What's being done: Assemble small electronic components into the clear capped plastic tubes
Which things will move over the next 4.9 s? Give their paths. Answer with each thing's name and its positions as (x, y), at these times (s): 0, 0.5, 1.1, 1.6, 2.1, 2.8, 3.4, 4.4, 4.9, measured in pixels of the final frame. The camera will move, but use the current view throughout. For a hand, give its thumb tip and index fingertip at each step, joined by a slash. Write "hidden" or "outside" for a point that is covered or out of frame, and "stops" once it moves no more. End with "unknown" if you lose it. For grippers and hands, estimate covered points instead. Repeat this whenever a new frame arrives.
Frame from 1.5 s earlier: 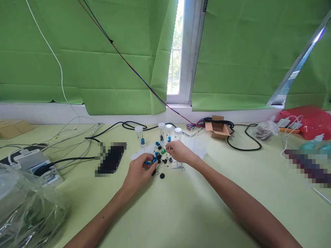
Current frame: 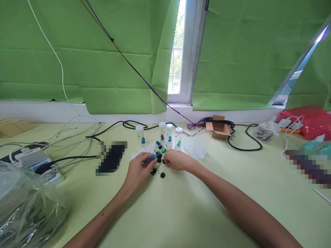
small metal hex key: hidden hidden (162, 151) (160, 149) (160, 149) (155, 148) hidden (150, 150) (145, 148)
left hand: (157, 159)/(157, 157) (156, 158)/(155, 156) (157, 158)/(156, 157) (159, 160)/(157, 160) (159, 160)/(158, 160) (158, 158)/(157, 154) (159, 157)/(158, 161) (157, 155)/(155, 156) (150, 152)/(148, 153)
right hand: (171, 164)/(169, 168) (171, 162)/(171, 166) (160, 154)/(167, 156) (159, 149)/(164, 153) (159, 150)/(164, 154) (160, 150)/(165, 154) (159, 150)/(165, 152) (171, 152)/(168, 156) (170, 153)/(165, 155)

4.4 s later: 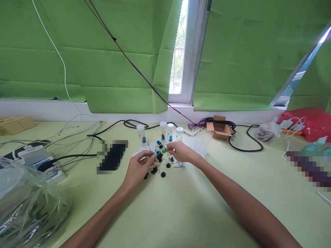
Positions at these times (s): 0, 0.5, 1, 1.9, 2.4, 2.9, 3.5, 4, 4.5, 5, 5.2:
blue metallic component: (158, 153) (158, 153) hidden hidden (158, 153) (167, 166) (169, 166) (169, 167) (170, 169) stops
small metal hex key: (151, 149) (146, 147) (145, 147) (148, 146) (149, 148) (168, 158) (168, 159) hidden hidden hidden hidden
left hand: (157, 155)/(155, 156) (151, 151)/(149, 152) (150, 151)/(148, 151) (152, 153)/(151, 152) (156, 156)/(153, 155) (173, 168)/(171, 167) (173, 169)/(172, 164) (174, 169)/(174, 166) (172, 168)/(173, 164) (173, 168)/(170, 168) (173, 167)/(171, 168)
right hand: (171, 152)/(169, 156) (170, 153)/(166, 154) (154, 160)/(153, 161) (155, 159)/(153, 161) (161, 158)/(160, 162) (175, 163)/(173, 167) stops

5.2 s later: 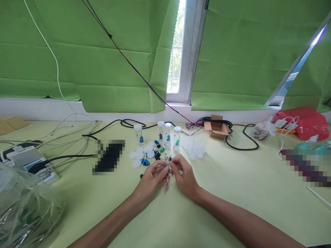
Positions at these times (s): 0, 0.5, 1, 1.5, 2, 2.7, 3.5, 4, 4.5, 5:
blue metallic component: (166, 170) (164, 172) (165, 172) (165, 172) (165, 173) (164, 173) (166, 173) (167, 174) (161, 169) (151, 160)
left hand: (170, 167)/(169, 168) (167, 163)/(168, 170) (167, 164)/(168, 171) (168, 164)/(168, 171) (168, 164)/(168, 171) (168, 164)/(168, 171) (169, 164)/(169, 171) (171, 165)/(172, 172) (164, 161)/(167, 165) (151, 153)/(154, 155)
right hand: (171, 163)/(171, 167) (170, 164)/(169, 169) (168, 166)/(168, 171) (168, 166)/(167, 170) (168, 166)/(167, 169) (168, 166)/(167, 169) (172, 159)/(171, 165) (170, 160)/(171, 166) (172, 159)/(171, 165) (166, 168)/(161, 166)

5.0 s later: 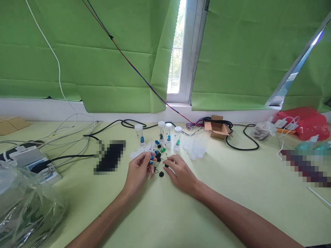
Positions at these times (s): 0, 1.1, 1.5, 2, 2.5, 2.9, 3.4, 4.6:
blue metallic component: (152, 160) (155, 165) (156, 165) (160, 170) (162, 170) (162, 170) hidden hidden
left hand: (152, 152)/(155, 155) (158, 155)/(160, 159) (159, 156)/(161, 161) (164, 160)/(164, 165) (165, 161)/(165, 166) (164, 161)/(165, 166) (165, 164)/(165, 167) (167, 164)/(167, 169)
right hand: (166, 168)/(162, 166) (175, 163)/(174, 168) (175, 160)/(173, 165) (167, 169)/(166, 172) (168, 169)/(164, 173) (169, 169)/(165, 174) (170, 171)/(166, 178) (166, 172)/(164, 175)

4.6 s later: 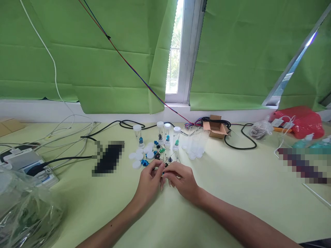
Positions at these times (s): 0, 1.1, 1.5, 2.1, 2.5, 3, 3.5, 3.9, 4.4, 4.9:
right hand: (165, 173)/(164, 175) (169, 170)/(165, 171) (171, 168)/(165, 168) (171, 166)/(166, 166) (171, 166)/(169, 168) (172, 162)/(169, 168) (176, 156)/(174, 163) (176, 156)/(175, 163) (175, 156)/(175, 163) (171, 160)/(169, 159)

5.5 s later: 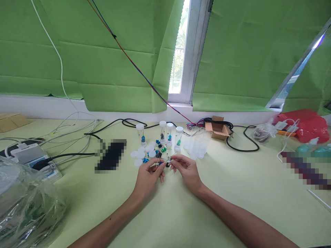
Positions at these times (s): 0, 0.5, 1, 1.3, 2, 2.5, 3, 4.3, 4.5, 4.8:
small metal hex key: (169, 161) (170, 162) (170, 162) (170, 161) (170, 165) (171, 166) (171, 165) (172, 165) (177, 168) (170, 168)
left hand: (168, 163)/(166, 164) (167, 164)/(167, 164) (167, 165)/(168, 166) (166, 165)/(167, 165) (166, 167)/(169, 167) stops
right hand: (172, 161)/(170, 159) (172, 160)/(171, 165) (172, 160)/(173, 168) (172, 161)/(172, 165) (171, 162)/(172, 169) (172, 163)/(173, 169) (172, 161)/(176, 171) (172, 166)/(170, 168) (173, 166)/(170, 171) (173, 166)/(170, 172)

